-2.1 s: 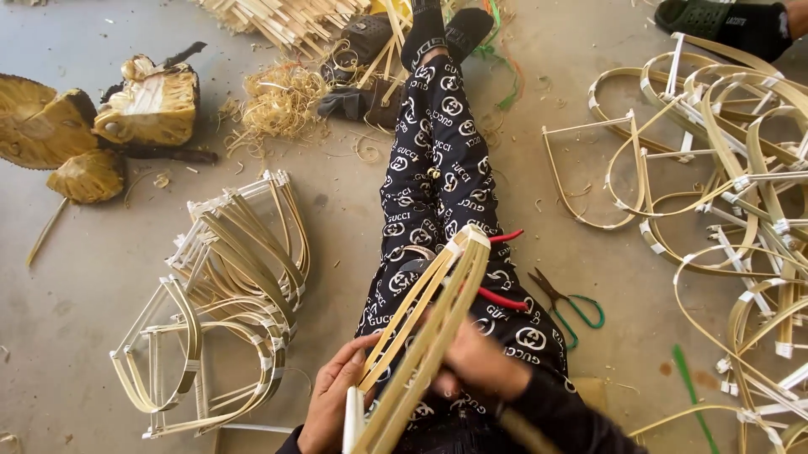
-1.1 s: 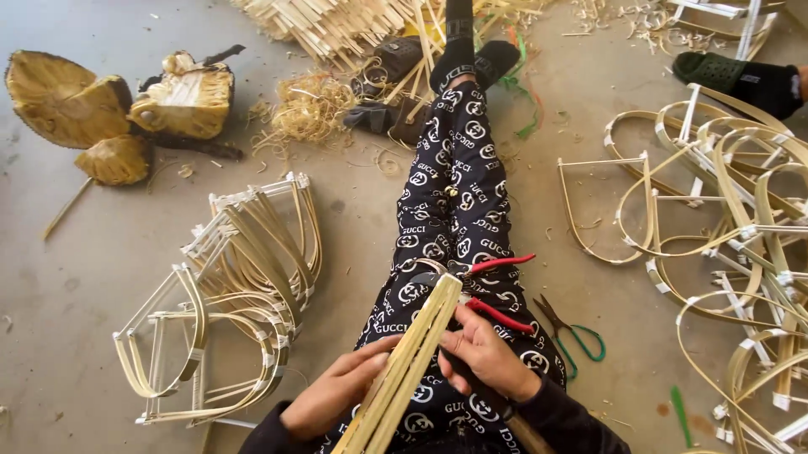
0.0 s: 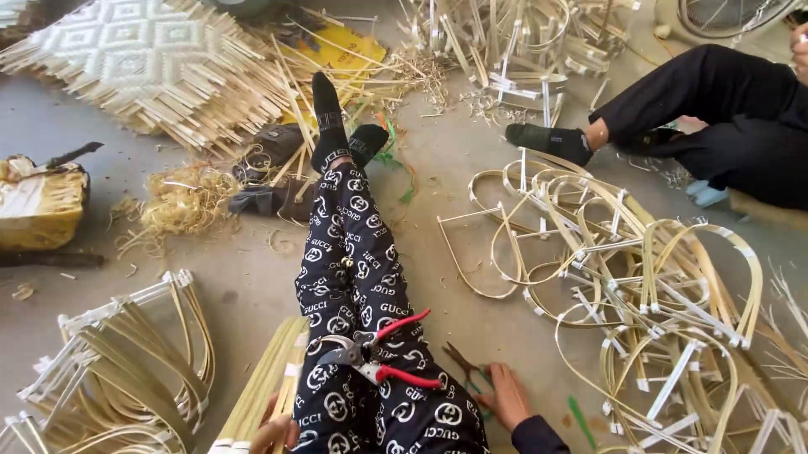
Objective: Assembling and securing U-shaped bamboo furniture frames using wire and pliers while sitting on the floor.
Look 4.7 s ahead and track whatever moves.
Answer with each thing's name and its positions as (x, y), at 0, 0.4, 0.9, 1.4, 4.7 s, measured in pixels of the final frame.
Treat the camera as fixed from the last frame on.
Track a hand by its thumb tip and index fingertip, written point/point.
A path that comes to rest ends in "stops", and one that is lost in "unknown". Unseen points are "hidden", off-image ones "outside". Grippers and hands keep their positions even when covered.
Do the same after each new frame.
U-shaped bamboo frame with white crossbars: (263, 391) (307, 401) (336, 432) (339, 438) (274, 401)
green-handled scissors: (472, 376) (496, 363) outside (424, 431) (473, 374)
left hand: (283, 420)/(288, 394) (329, 384)/(342, 373) (329, 415)/(350, 375) (326, 424)/(345, 386) (271, 448)/(280, 427)
right hand: (478, 395)/(488, 371) (493, 363)/(482, 374) (427, 406)/outside (418, 390)/(400, 433) outside

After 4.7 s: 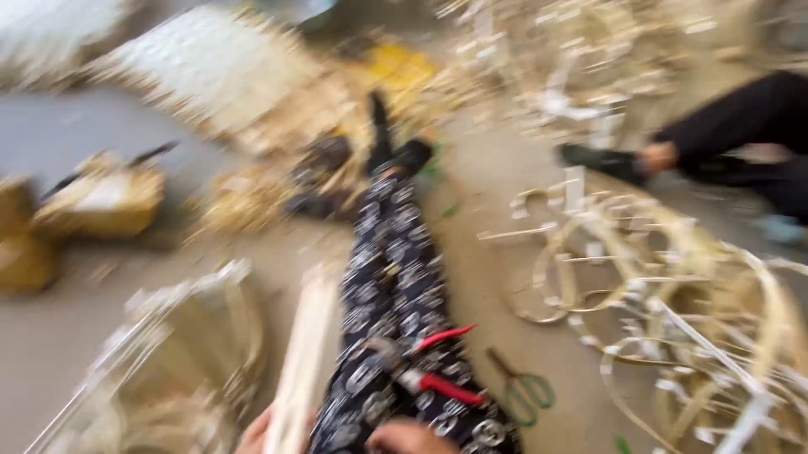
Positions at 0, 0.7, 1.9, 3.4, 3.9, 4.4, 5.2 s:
U-shaped bamboo frame with white crossbars: (303, 366) (360, 426) outside hidden hidden (373, 385) (352, 442)
wooden-handled knife: hidden outside (343, 453) hidden hidden hidden outside
left hand: (298, 409)/(307, 391) (336, 423)/(346, 419) (326, 446)/(338, 444) unknown
right hand: (409, 452)/(407, 431) (357, 428)/(347, 412) outside/(342, 436) unknown

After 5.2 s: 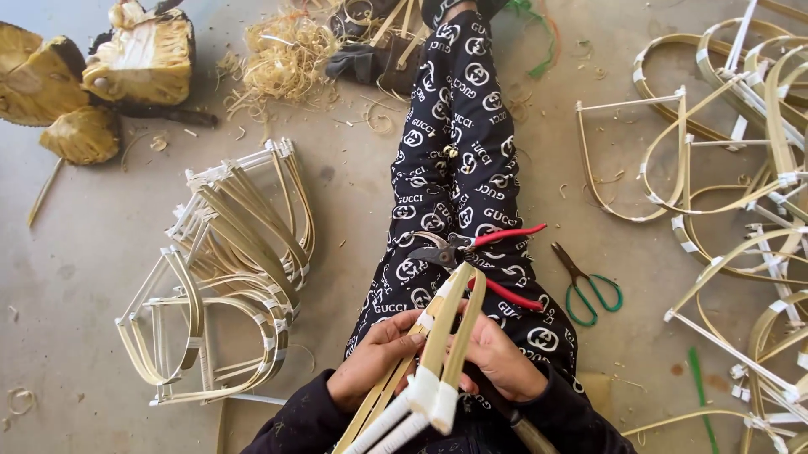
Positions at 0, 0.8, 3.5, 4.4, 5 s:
U-shaped bamboo frame with white crossbars: (423, 366) (424, 377) (435, 298) (468, 332) (486, 322)
wooden-handled knife: (513, 416) (518, 412) hidden (537, 385) (435, 376)
left hand: (423, 335)/(443, 317) (416, 340)/(434, 316) (407, 318)/(430, 316) (394, 334)/(419, 316) (407, 311)/(428, 298)
right hand: (445, 337)/(434, 308) (445, 330)/(434, 314) (512, 265)/(487, 242) (475, 299)/(460, 281) (426, 356)/(411, 316)

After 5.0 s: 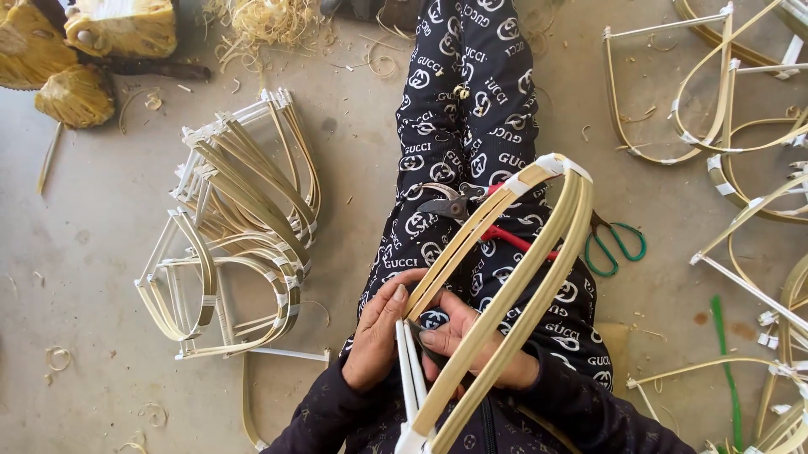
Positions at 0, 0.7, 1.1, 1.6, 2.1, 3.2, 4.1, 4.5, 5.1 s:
U-shaped bamboo frame with white crossbars: (486, 296) (461, 291) (453, 295) (445, 302) (447, 311) (427, 309) (438, 318) (440, 314) (440, 327)
wooden-handled knife: (436, 353) (517, 394) (520, 413) (530, 360) (517, 391) (517, 391) (531, 375) (517, 401) (553, 353)
left hand: (403, 289)/(427, 274) (395, 292)/(416, 279) (391, 292)/(411, 277) (388, 299)/(411, 286) (381, 307)/(404, 294) (375, 306)/(398, 294) (379, 314)/(403, 301) (381, 313)/(407, 300) (374, 330)/(398, 316)
right hand: (425, 334)/(410, 294) (433, 312)/(416, 290) (422, 336)/(409, 312) (462, 266)/(449, 263) (431, 324)/(418, 289) (431, 306)/(420, 288) (458, 287)/(444, 268) (432, 317)/(412, 296) (493, 263)/(484, 245)

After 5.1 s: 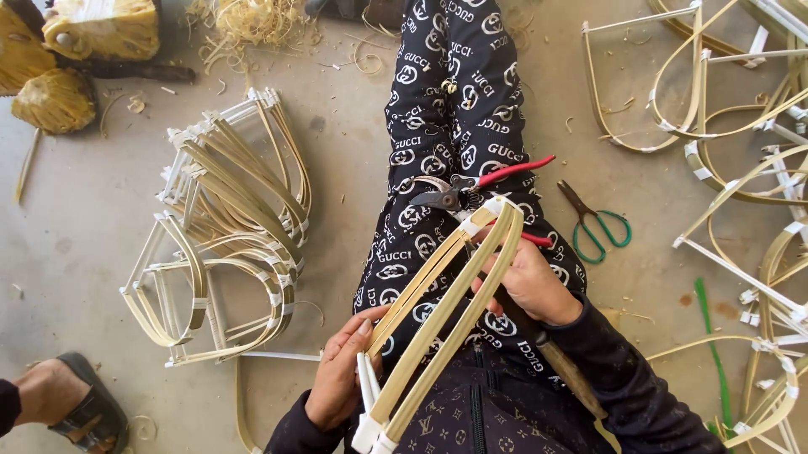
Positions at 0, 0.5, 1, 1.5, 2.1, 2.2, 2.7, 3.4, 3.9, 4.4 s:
U-shaped bamboo frame with white crossbars: (432, 322) (434, 329) (433, 346) (424, 341) (409, 346) (408, 347) (399, 343) (395, 334) (379, 291) (457, 309)
wooden-handled knife: (543, 340) (531, 351) (519, 368) (515, 378) (513, 376) (515, 370) (512, 370) (512, 371) (497, 356) (515, 314)
left hand: (367, 327)/(390, 312) (359, 334)/(383, 320) (391, 326)/(415, 316) (394, 327)/(416, 314) (391, 334)/(415, 324) (390, 335)/(413, 327) (391, 318)/(406, 305) (382, 317)/(392, 285) (380, 251)/(374, 240) (373, 285)/(402, 270)
right hand: (482, 255)/(472, 239) (462, 268)/(456, 252) (448, 289)/(437, 269) (437, 305)/(423, 293) (441, 299)/(431, 307) (450, 289)/(433, 294) (436, 296)/(420, 290) (438, 296)/(421, 273) (432, 277)/(413, 249) (467, 242)/(462, 229)

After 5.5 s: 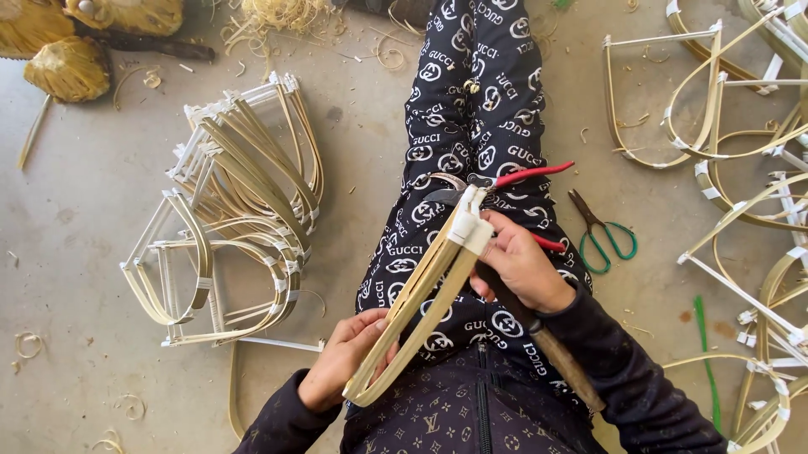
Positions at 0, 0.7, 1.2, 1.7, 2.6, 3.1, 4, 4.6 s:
U-shaped bamboo frame with white crossbars: (423, 296) (414, 312) (421, 325) (421, 318) (426, 325) (410, 326) (429, 325) (423, 330)
wooden-handled knife: (535, 328) (520, 370) (529, 352) (513, 371) (514, 368) (521, 362) (504, 379) (515, 358)
left hand: (384, 323)/(402, 321) (397, 299)/(417, 294) (384, 314)/(406, 306) (388, 311)/(408, 306) (386, 311)/(407, 302) (383, 317)/(404, 312) (400, 325)/(407, 289) (396, 327)/(401, 293)
right hand: (472, 239)/(458, 227) (441, 293)/(429, 274) (460, 271)/(452, 246) (433, 297)/(421, 280) (438, 295)/(422, 278) (452, 279)/(442, 264) (420, 308)/(413, 289) (442, 285)/(448, 293)

